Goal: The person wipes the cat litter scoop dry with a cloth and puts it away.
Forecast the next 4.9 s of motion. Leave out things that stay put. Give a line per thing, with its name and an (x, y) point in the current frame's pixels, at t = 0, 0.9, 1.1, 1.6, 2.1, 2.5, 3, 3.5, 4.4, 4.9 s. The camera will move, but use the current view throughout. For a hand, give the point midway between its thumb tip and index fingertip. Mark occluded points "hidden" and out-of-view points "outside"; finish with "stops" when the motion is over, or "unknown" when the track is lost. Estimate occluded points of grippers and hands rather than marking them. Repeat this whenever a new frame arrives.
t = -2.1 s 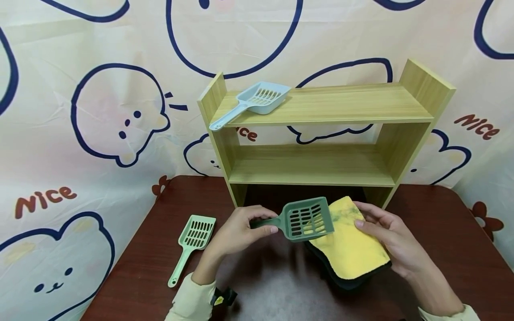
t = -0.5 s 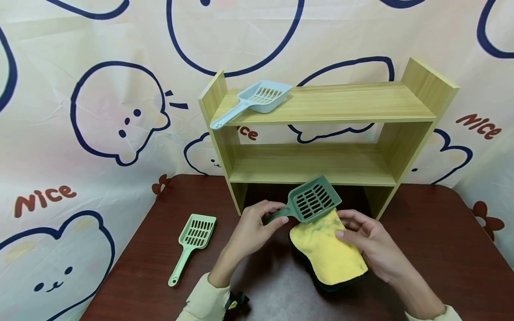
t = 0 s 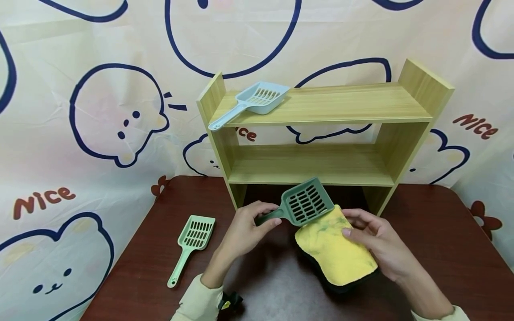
dark green litter scoop: (297, 205) (300, 206) (303, 205) (297, 206) (299, 207) (298, 207) (294, 206) (287, 198) (291, 161) (298, 136)
yellow and black cloth: (337, 247) (330, 254) (328, 255) (336, 248) (335, 250) (332, 252) (342, 253) (347, 256) (346, 259) (345, 261)
left hand: (275, 216) (279, 217) (282, 215) (276, 216) (277, 217) (276, 218) (271, 218) (261, 210) (259, 175) (262, 149)
right hand: (335, 223) (327, 229) (325, 231) (336, 224) (334, 226) (332, 228) (342, 226) (348, 228) unknown

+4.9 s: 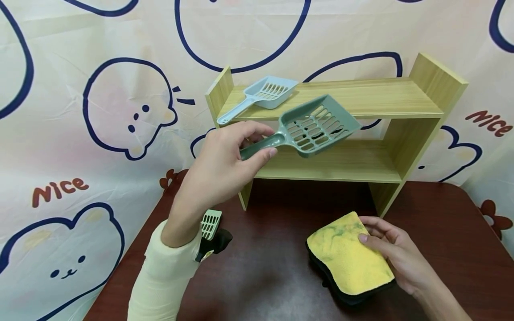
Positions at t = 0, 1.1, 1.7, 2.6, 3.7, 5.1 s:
dark green litter scoop: (305, 131) (306, 98) stops
left hand: (270, 144) (285, 106) (282, 107) (255, 135) (206, 209) (185, 244)

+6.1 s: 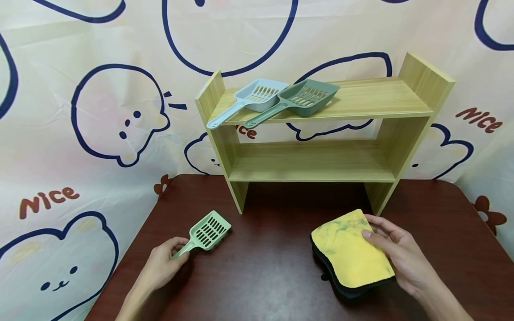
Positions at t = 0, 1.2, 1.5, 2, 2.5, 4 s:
light green litter scoop: (203, 235) (270, 210) (284, 208) (300, 215) (301, 219) (302, 220)
yellow and black cloth: (353, 251) (353, 243) (349, 245) (336, 244) (332, 237) (338, 236)
left hand: (184, 248) (247, 220) (261, 217) (280, 224) (284, 229) (283, 228)
right hand: (356, 226) (351, 215) (346, 214) (332, 215) (327, 209) (336, 210)

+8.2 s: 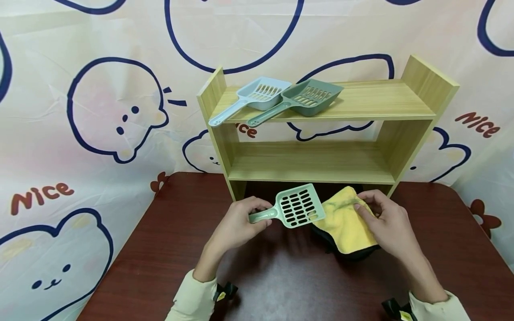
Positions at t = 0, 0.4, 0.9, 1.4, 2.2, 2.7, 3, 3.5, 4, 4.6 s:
light green litter scoop: (291, 209) (293, 210) (295, 212) (297, 213) (305, 215) (310, 215) (307, 214) (301, 213) (299, 214) (306, 214)
yellow and black cloth: (345, 223) (343, 223) (344, 222) (342, 224) (334, 233) (325, 239) (328, 236) (343, 228) (343, 228) (337, 232)
left hand: (267, 217) (269, 218) (271, 220) (273, 221) (281, 223) (285, 224) (283, 223) (276, 222) (276, 222) (282, 224)
right hand: (350, 202) (345, 202) (346, 201) (343, 202) (335, 204) (327, 207) (331, 206) (343, 201) (343, 201) (336, 204)

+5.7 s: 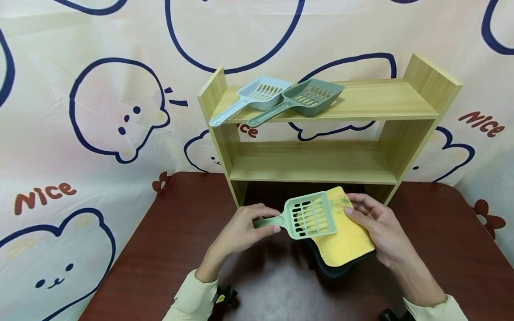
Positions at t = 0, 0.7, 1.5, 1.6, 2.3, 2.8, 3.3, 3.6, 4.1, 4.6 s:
light green litter scoop: (300, 218) (302, 224) (308, 228) (310, 227) (301, 225) (304, 227) (307, 230) (303, 226) (292, 208) (290, 201)
left hand: (277, 225) (278, 230) (286, 233) (287, 232) (278, 229) (283, 231) (283, 233) (279, 230) (270, 217) (269, 213)
right hand: (339, 204) (343, 204) (335, 207) (332, 208) (343, 204) (334, 207) (330, 210) (343, 205) (349, 203) (344, 208)

